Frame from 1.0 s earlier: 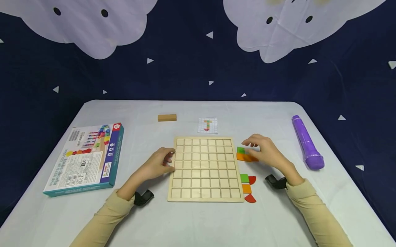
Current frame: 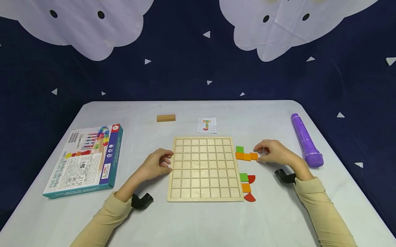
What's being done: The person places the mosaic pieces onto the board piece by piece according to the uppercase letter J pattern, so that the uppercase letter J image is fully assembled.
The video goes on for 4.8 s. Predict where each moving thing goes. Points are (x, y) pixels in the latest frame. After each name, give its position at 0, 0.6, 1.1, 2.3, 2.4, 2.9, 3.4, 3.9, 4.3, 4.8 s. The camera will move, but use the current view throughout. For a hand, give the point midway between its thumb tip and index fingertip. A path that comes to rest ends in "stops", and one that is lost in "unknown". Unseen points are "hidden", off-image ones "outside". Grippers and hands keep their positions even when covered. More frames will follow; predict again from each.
orange square tile: (254, 156) (253, 155) (254, 154) (237, 147) (234, 147) (222, 146) (211, 147) (204, 149) (199, 149) (196, 148)
right hand: (257, 156) (256, 157) (256, 155) (239, 148) (236, 149) (224, 148) (213, 148) (205, 150) (200, 150) (197, 150)

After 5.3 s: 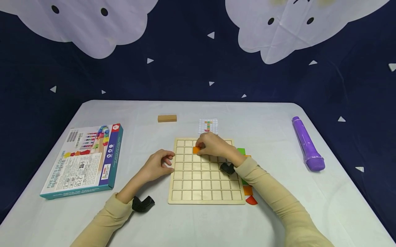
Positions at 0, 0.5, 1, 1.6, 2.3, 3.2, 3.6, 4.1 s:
right hand: (197, 152) (204, 150) (218, 148) (234, 148) (243, 148) stops

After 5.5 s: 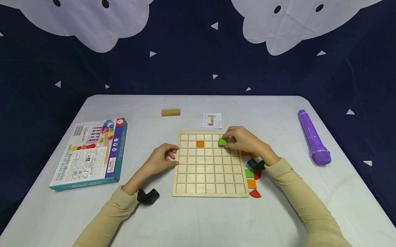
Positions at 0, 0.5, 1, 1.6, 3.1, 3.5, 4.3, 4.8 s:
green square tile: (222, 142) (215, 144) (210, 144) stops
orange square tile: (244, 153) (244, 153) hidden hidden (244, 151) (244, 152) (237, 145) (228, 142)
right hand: (224, 143) (216, 144) (211, 144) (210, 144) (243, 151) (245, 153) (237, 146) (228, 143)

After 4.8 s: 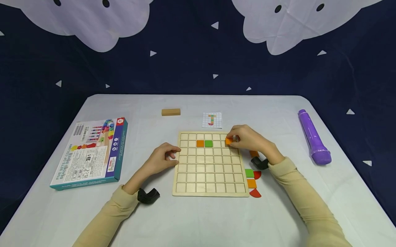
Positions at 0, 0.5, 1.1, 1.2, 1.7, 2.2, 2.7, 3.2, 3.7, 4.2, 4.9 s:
orange square tile: (228, 141) (221, 143) (216, 144) stops
orange square tile: (254, 154) (254, 154) (254, 154) (254, 154) (254, 154) (254, 154) (254, 154) (254, 154) (252, 154) (242, 150) (228, 150)
right hand: (228, 142) (220, 144) (216, 145) (215, 145) (223, 143) (241, 143) (252, 148) (254, 155) (252, 155) (242, 151) (228, 151)

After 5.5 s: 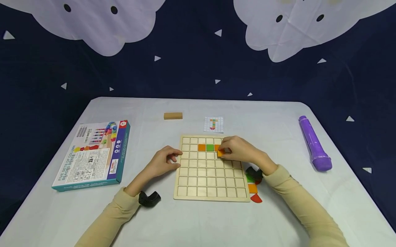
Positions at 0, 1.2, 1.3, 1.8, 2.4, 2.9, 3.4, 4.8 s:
orange square tile: (220, 154) (211, 155) stops
right hand: (220, 155) (211, 157) (211, 157) (209, 157) (215, 156) (231, 160) (243, 166) (253, 175)

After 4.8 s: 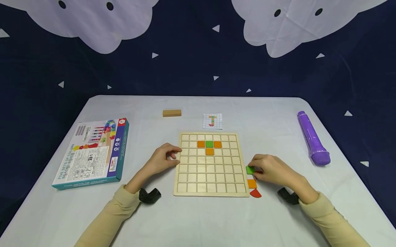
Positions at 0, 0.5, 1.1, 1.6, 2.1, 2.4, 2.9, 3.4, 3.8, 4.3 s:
green square tile: (250, 169) (242, 163) (224, 159) (217, 159) (211, 159) stops
right hand: (253, 171) (244, 165) (227, 161) (219, 161) (215, 162) (212, 162) (217, 163) (233, 169) (241, 175) (249, 181)

